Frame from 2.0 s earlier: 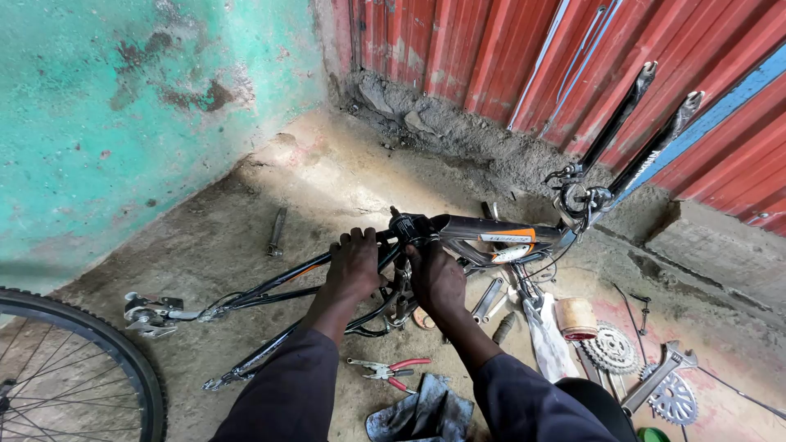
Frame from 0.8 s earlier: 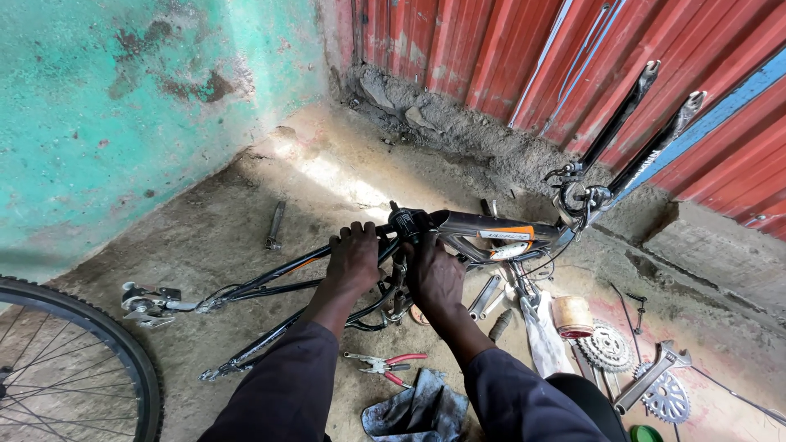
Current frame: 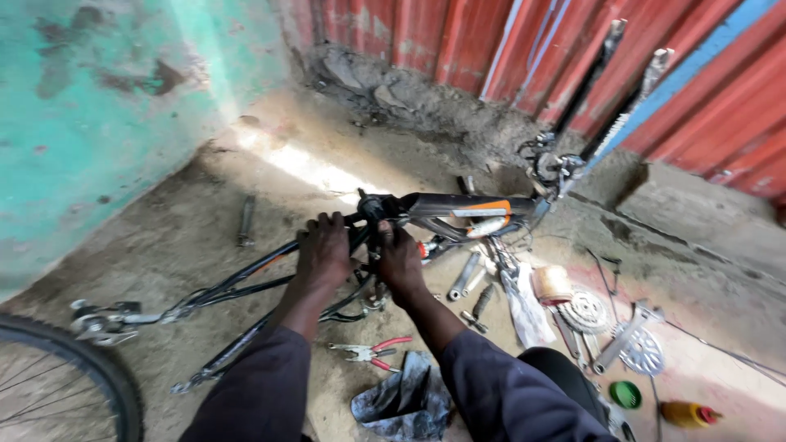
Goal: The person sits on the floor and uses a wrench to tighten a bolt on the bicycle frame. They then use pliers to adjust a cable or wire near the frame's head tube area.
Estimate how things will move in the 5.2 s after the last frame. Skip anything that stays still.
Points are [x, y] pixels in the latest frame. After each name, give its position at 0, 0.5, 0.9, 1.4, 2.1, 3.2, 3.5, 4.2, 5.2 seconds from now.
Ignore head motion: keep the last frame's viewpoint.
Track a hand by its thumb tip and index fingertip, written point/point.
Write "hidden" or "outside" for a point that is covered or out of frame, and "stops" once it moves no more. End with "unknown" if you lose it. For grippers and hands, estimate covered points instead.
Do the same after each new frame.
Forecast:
stained blue-grey rag: [403, 399] [403, 399] [407, 406] [399, 359] [401, 311] [491, 301] [573, 407] stops
tub of red grease: [551, 285] [551, 285] [551, 285] [551, 285] [551, 285] [551, 285] [551, 285] [598, 301] [598, 256]
left hand: [354, 262]/[335, 219] [369, 262]/[369, 241] [381, 361]/[383, 345] [401, 280]/[393, 316] [374, 273]/[391, 278] [438, 310]/[433, 291] [483, 308]/[480, 296] [517, 317]/[517, 312] [498, 344]/[495, 344]
right hand: [381, 219]/[378, 243] [411, 299]/[406, 323] [426, 441]/[436, 430] [411, 300]/[410, 296] [400, 314]/[388, 340] [500, 292]/[497, 293] [560, 321]/[573, 328] [578, 298]/[623, 299] [609, 356]/[628, 374]

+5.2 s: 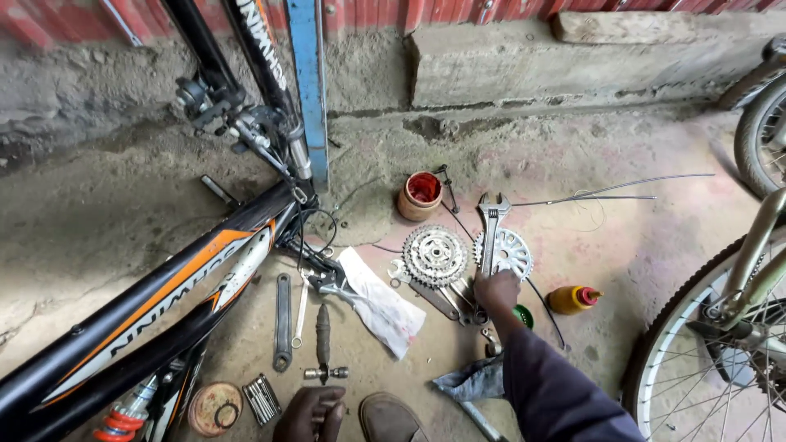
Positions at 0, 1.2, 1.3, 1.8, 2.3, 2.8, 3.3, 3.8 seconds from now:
left hand: [339, 409]/[339, 401] outside outside outside outside outside outside unknown

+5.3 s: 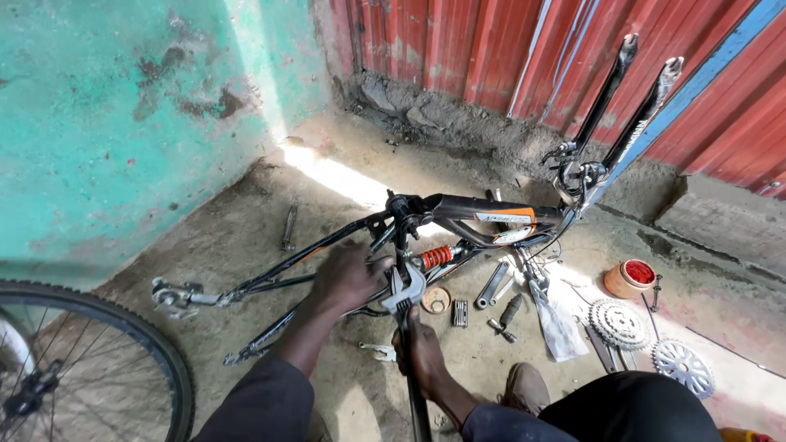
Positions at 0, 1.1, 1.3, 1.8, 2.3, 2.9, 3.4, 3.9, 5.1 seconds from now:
large adjustable wrench: [409, 346] [388, 312] [392, 318] [385, 301] [379, 285] [366, 282] [364, 283] [359, 284] [392, 298]
left hand: [387, 259]/[363, 260] [353, 268]/[344, 275] [353, 268]/[344, 267] [342, 269]/[331, 285] [333, 265]/[323, 282] [336, 263]/[321, 284] [324, 267]/[312, 286] [317, 253]/[324, 271] [311, 264]/[307, 252]
right hand: [418, 310]/[402, 348] [401, 277]/[376, 305] [400, 283]/[378, 307] [410, 265]/[379, 288] [407, 254]/[373, 274] [408, 248]/[370, 267] [411, 246]/[370, 267] [407, 243]/[367, 269] [468, 238]/[421, 252]

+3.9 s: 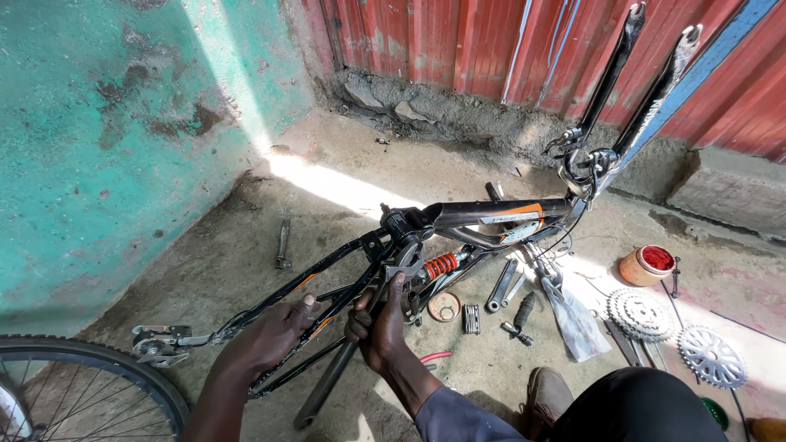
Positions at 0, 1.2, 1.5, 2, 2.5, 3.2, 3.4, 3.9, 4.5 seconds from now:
large adjustable wrench: [359, 329] [397, 353] [504, 293] [488, 277] [472, 269] [421, 299] [377, 325] [353, 316] [388, 373]
left hand: [308, 297]/[320, 312] [305, 303]/[300, 288] [377, 299]/[358, 297] [380, 305]/[361, 280] [380, 301]/[359, 279] [380, 281]/[368, 295] [373, 273]/[366, 287] [331, 276]/[339, 266] [295, 280]/[308, 276]
right hand: [409, 276]/[366, 310] [480, 273]/[426, 299] [491, 254]/[483, 292] [459, 278]/[475, 281] [442, 268]/[464, 276] [422, 278]/[416, 304] [410, 284]/[382, 290] [415, 277]/[369, 303] [424, 313]/[394, 360]

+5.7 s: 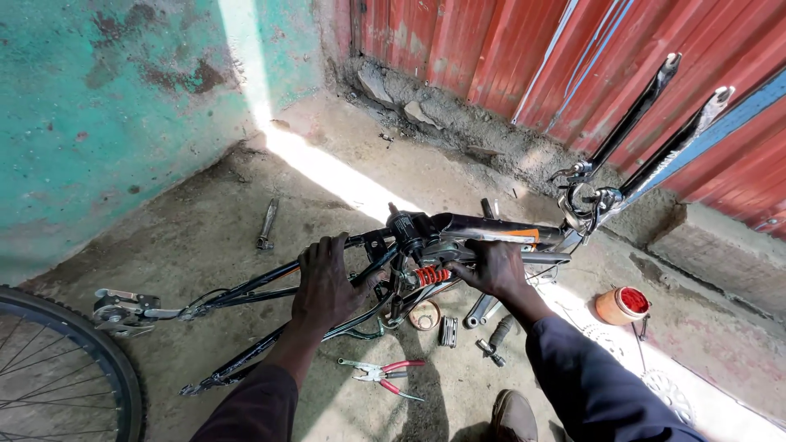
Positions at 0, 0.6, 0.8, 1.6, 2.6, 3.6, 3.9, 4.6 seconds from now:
large adjustable wrench: [494, 257] [480, 251] [480, 251] [361, 312] [518, 252] [533, 208] [519, 217] [443, 292]
left hand: [382, 273]/[346, 235] [380, 268]/[345, 233] [378, 267]/[345, 234] [356, 260]/[350, 234] [360, 255]/[351, 236] [368, 259]/[353, 238] stops
right hand: [456, 265]/[473, 255] [447, 263]/[468, 260] [447, 261]/[470, 259] [416, 284]/[366, 310] [470, 262]/[500, 255] [461, 249]/[498, 232] [452, 256]/[480, 237] [426, 276]/[431, 302]

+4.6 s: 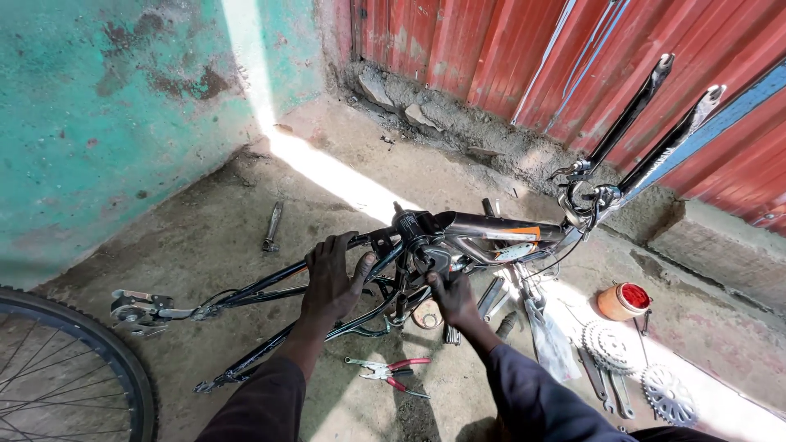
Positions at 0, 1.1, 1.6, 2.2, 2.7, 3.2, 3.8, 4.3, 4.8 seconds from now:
large adjustable wrench: [445, 289] [364, 316] [498, 282] [530, 200] [518, 203] [429, 297] [475, 285] [490, 255] [474, 266]
right hand: [428, 273]/[434, 298] [414, 281]/[373, 312] [469, 274]/[486, 292] [475, 239]/[498, 233] [462, 236]/[496, 219] [423, 274]/[417, 302] [442, 279]/[464, 291] [460, 262]/[482, 261] [444, 265]/[468, 274]

